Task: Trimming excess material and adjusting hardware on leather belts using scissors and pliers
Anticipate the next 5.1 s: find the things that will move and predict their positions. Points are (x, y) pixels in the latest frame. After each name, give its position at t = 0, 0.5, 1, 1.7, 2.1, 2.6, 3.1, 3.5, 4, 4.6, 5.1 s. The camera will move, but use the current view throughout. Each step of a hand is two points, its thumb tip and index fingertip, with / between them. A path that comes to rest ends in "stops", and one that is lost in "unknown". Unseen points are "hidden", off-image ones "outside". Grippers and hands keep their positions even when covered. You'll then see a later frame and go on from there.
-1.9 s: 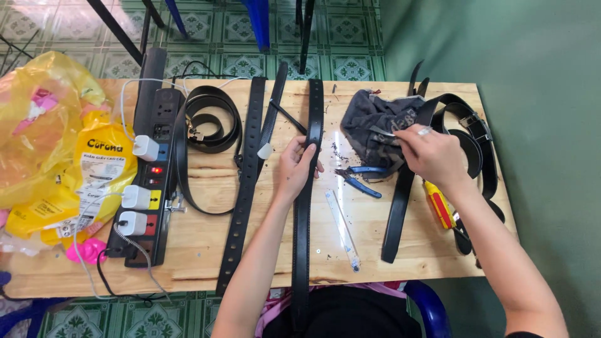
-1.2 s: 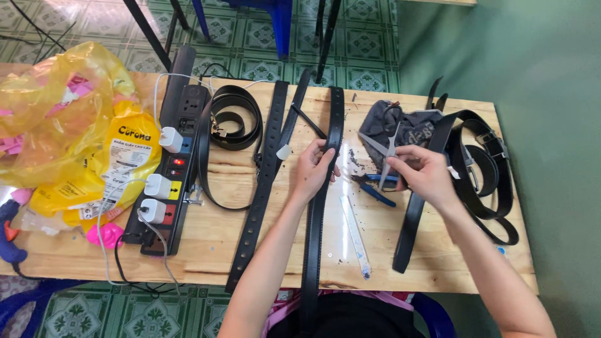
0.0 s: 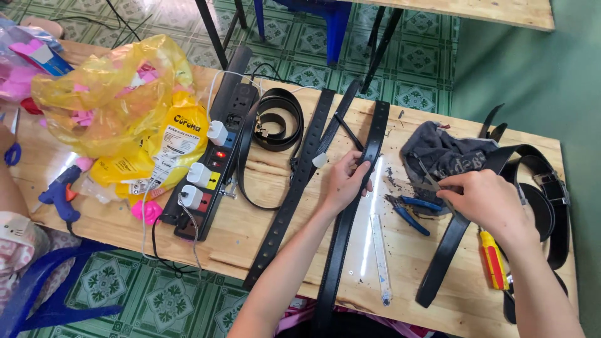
black leather belt strap: (349, 207) (349, 207) (349, 209) (350, 206) (350, 206) (354, 207) (354, 208) (354, 210) (354, 205) (344, 240) (352, 212)
black-handled scissors: (435, 187) (434, 187) (435, 185) (459, 164) (408, 130) (369, 240) (383, 320) (397, 178) (389, 134) hidden hidden
right hand: (442, 192)/(439, 188) (440, 192)/(438, 186) (442, 190)/(439, 188) (464, 171)/(465, 163) (416, 138)/(413, 128) (385, 250)/(374, 245) (390, 326)/(371, 332) (393, 192)/(374, 182) (391, 147)/(386, 134) (336, 213)/(325, 213) (282, 62)/(288, 72)

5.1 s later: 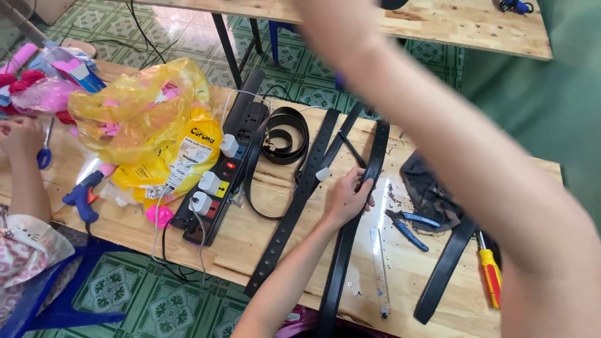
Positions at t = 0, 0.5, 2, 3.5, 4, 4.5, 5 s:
black leather belt strap: (351, 223) (352, 219) (354, 210) (345, 220) (343, 222) (345, 222) (352, 212)
black-handled scissors: hidden (392, 177) (413, 200) (409, 200) (402, 193) (404, 185) (410, 183)
left hand: (371, 181)/(373, 178) (369, 182)/(372, 177) (370, 174)/(376, 179) (378, 192)/(380, 181) (375, 190)/(377, 182) (371, 185)/(377, 178) (369, 177)/(376, 179)
right hand: (290, 83)/(295, 92) (394, 189)/(387, 184) (417, 220)/(415, 202) (419, 218)/(410, 202) (437, 240)/(411, 204) (421, 206)/(415, 189) (430, 173)/(428, 167)

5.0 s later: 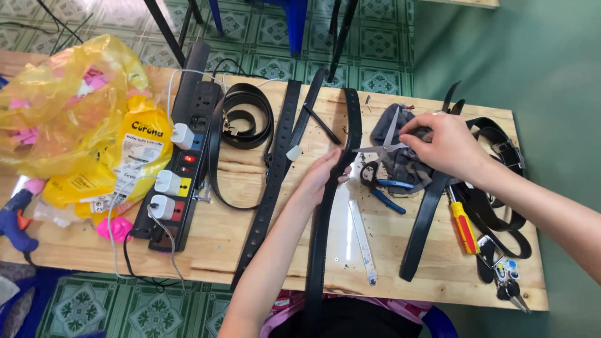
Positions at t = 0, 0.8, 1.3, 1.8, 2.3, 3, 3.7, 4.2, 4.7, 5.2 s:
black-handled scissors: (385, 150) (380, 149) (378, 152) (376, 152) (384, 149) (382, 146) (379, 147) (384, 152) (427, 138) (427, 146)
right hand: (404, 137)/(401, 131) (400, 152)/(395, 159) (413, 172)/(395, 161) (399, 133)/(396, 128) (411, 151)/(406, 136) (388, 154)/(385, 134) (412, 152)/(402, 127) (401, 165)/(404, 154) (468, 111)/(461, 130) (456, 152)/(481, 144)

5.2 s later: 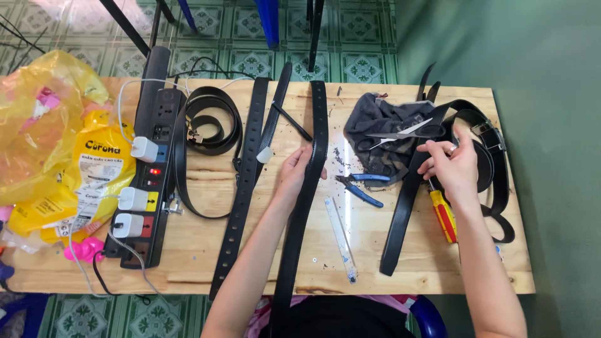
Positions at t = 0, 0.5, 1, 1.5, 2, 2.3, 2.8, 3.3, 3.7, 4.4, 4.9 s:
blue-handled cutting pliers: (358, 184) (354, 183) (354, 182) (356, 187) (365, 175) (350, 161) (340, 159) (338, 160) (349, 156) (351, 156) (352, 151)
right hand: (428, 142)/(455, 131) (362, 178)/(362, 179) (358, 187)/(360, 187) (350, 195)/(356, 189) (360, 183)/(367, 177) (350, 169)/(353, 163) (335, 165)/(337, 150) (334, 163)/(334, 149) (343, 159)/(345, 147) (347, 160)/(348, 148) (344, 153)/(346, 143)

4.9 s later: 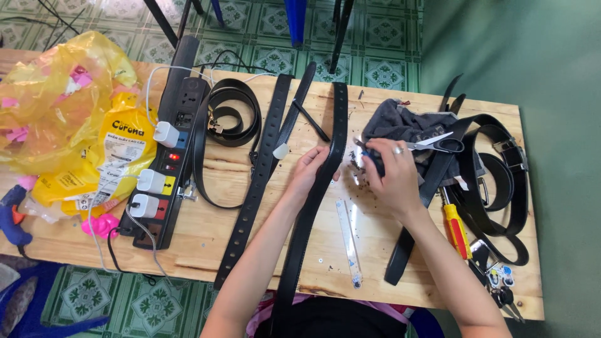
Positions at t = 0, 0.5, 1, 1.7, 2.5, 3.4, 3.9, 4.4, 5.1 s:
blue-handled cutting pliers: (371, 155) (367, 101) (324, 52) (396, 139) (383, 184) (383, 187) (385, 184) (383, 184) (385, 189)
left hand: (331, 148)/(332, 155) (334, 146)/(336, 153) (330, 148)/(334, 158) (337, 149)/(337, 150) (336, 150)/(339, 152) (333, 152)/(336, 148) (334, 156)/(351, 145) (330, 152)/(336, 148) (339, 152)/(344, 156)
right hand: (364, 155)/(366, 146) (358, 106)/(358, 89) (317, 62)/(310, 30) (387, 144)/(389, 126) (377, 186)/(378, 171) (376, 187)/(377, 174) (379, 186)/(378, 173) stops

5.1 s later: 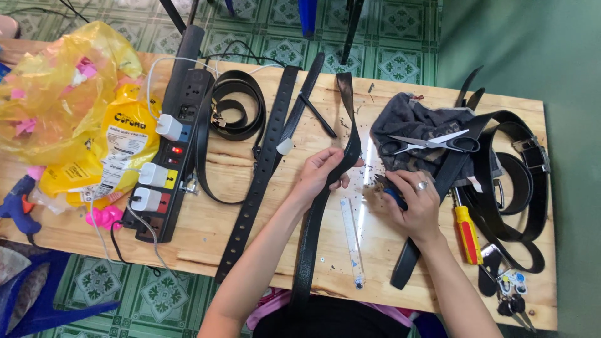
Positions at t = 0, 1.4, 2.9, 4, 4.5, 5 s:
black leather belt strap: (324, 190) (339, 187) (320, 188) (328, 187) stops
black-handled scissors: (431, 144) (431, 144) (440, 145) (404, 179) (393, 183) (393, 183)
left hand: (343, 151)/(348, 155) (356, 161)/(365, 167) (341, 155)/(334, 154) (334, 147)/(331, 148) (347, 152)/(352, 163) (353, 157)/(358, 167)
right hand: (383, 191)/(386, 171) (380, 187)/(384, 168) (455, 147)/(451, 144) (401, 189)/(405, 178) (392, 193)/(396, 182) (392, 194)/(395, 183)

